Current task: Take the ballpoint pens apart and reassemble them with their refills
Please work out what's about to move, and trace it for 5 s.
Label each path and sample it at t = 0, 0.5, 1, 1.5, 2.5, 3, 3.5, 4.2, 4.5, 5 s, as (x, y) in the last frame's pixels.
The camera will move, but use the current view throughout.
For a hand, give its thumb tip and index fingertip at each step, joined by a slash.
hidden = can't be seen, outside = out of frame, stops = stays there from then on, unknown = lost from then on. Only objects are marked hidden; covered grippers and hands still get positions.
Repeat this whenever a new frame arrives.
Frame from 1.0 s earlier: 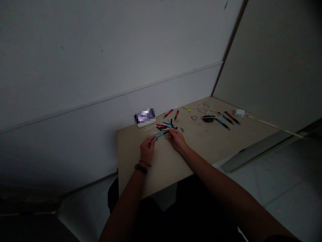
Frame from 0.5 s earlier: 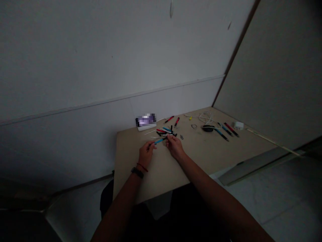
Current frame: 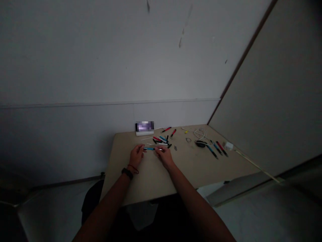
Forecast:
blue ballpoint pen: (150, 149) (150, 154) (148, 162) (147, 163) (165, 149) (178, 130) (170, 132) (167, 130) stops
left hand: (145, 146)/(145, 147) (143, 157)/(144, 155) (140, 163)/(140, 158) (138, 163)/(138, 155) (145, 165)/(147, 166) (156, 151)/(159, 152) (149, 147)/(151, 147) stops
right hand: (155, 149)/(156, 150) (156, 153)/(157, 154) (156, 165)/(157, 164) (154, 169)/(156, 167) (173, 152)/(173, 151) (177, 134)/(179, 131) (173, 135)/(173, 133) (167, 148)/(167, 146) stops

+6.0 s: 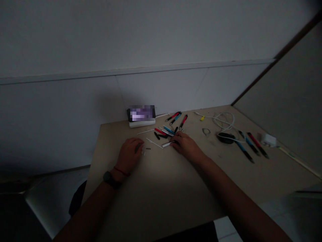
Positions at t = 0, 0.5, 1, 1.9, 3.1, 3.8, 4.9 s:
white pen barrel with black clip: (169, 144) (167, 139) (166, 140) (162, 143) (161, 147) stops
left hand: (142, 146)/(144, 144) (143, 147)/(143, 145) (141, 146)/(141, 147) (139, 143)/(139, 144) (137, 144)/(138, 144) (137, 145)/(135, 146) (139, 143)/(140, 141)
right hand: (172, 144)/(170, 144) (170, 140)/(169, 141) (166, 143)/(166, 143) (164, 146)/(164, 146) (162, 149)/(162, 149) (162, 150)/(162, 150) (161, 151)/(161, 152)

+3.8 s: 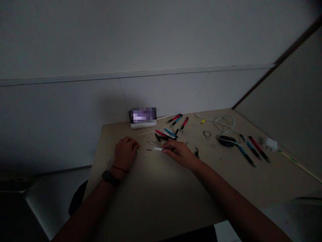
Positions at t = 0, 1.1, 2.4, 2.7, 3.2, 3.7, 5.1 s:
left hand: (138, 145)/(137, 147) (140, 144)/(141, 142) (142, 146)/(141, 146) (141, 147)/(141, 148) (141, 148)/(141, 149) (148, 152)/(149, 153) (149, 152)/(150, 152)

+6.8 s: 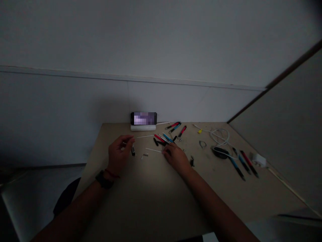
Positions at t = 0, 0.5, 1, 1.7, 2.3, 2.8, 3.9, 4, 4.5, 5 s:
white pen barrel with black clip: (133, 149) (131, 150) (140, 154) (132, 147) (135, 149) (143, 154) (145, 159) stops
thin white pen refill: (155, 151) (156, 145) (156, 151) (147, 140) (150, 143) (159, 151) (157, 157) stops
small pen spring: (145, 155) (145, 155) (145, 155) (153, 153) (160, 151) (163, 150) hidden hidden hidden hidden
left hand: (133, 140)/(133, 138) (142, 146)/(141, 137) (147, 154)/(148, 154) (140, 145)/(140, 145) (143, 147)/(143, 147) (151, 155)/(152, 154) (153, 161)/(151, 157) (154, 162)/(151, 158) (155, 164)/(154, 160) (153, 160)/(152, 157)
right hand: (165, 152)/(163, 154) (165, 149)/(164, 151) (164, 150)/(162, 152) (137, 190)/(139, 182) (157, 152)/(158, 153) (163, 150)/(162, 152) (156, 157)/(158, 159) (156, 158)/(158, 160) (157, 157)/(157, 160) (157, 158)/(155, 160)

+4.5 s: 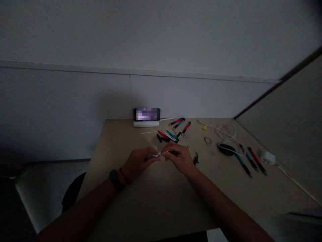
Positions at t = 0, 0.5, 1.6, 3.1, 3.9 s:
white pen barrel with black clip: (152, 156) (150, 154) (151, 153) (149, 153) (150, 150)
thin white pen refill: (163, 154) (161, 153) (162, 151) (160, 148) (161, 148)
left hand: (159, 160)/(158, 156) (158, 155)/(156, 152) (157, 155)/(160, 152) (155, 153)/(156, 154) (155, 152)/(157, 148)
right hand: (161, 153)/(162, 156) (161, 154)/(160, 156) (160, 153)/(161, 153) (167, 145)/(168, 142) (160, 152)/(160, 148)

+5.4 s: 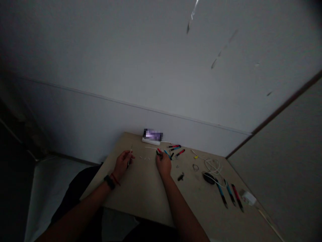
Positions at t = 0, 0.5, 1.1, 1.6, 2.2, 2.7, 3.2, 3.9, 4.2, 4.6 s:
white pen barrel with black clip: (129, 160) (127, 163) (130, 165) (131, 168) (132, 169) (132, 168) (134, 168) (133, 169) (134, 170) (133, 168)
thin white pen refill: (131, 149) (133, 155) (137, 159) (140, 162) (140, 163) hidden hidden hidden hidden hidden
black pen grip section: (158, 153) (156, 153) (147, 156) (149, 157) (145, 160) (139, 164) (140, 165) (140, 166) (140, 168) (140, 164)
left hand: (132, 153)/(132, 153) (133, 161)/(132, 160) (135, 164)/(136, 165) (136, 168)/(137, 169) (137, 169)/(139, 168) (137, 168)/(139, 166) (138, 169)/(140, 166) (138, 170)/(139, 167) (138, 171)/(140, 168) (137, 168)/(139, 167)
right hand: (158, 156)/(159, 152) (158, 155)/(158, 155) (150, 157)/(149, 156) (151, 154)/(151, 155) (147, 158)/(146, 157) (141, 163)/(140, 163) (141, 162)/(147, 170) (140, 164)/(144, 167) (140, 163)/(148, 171) (140, 165)/(139, 163)

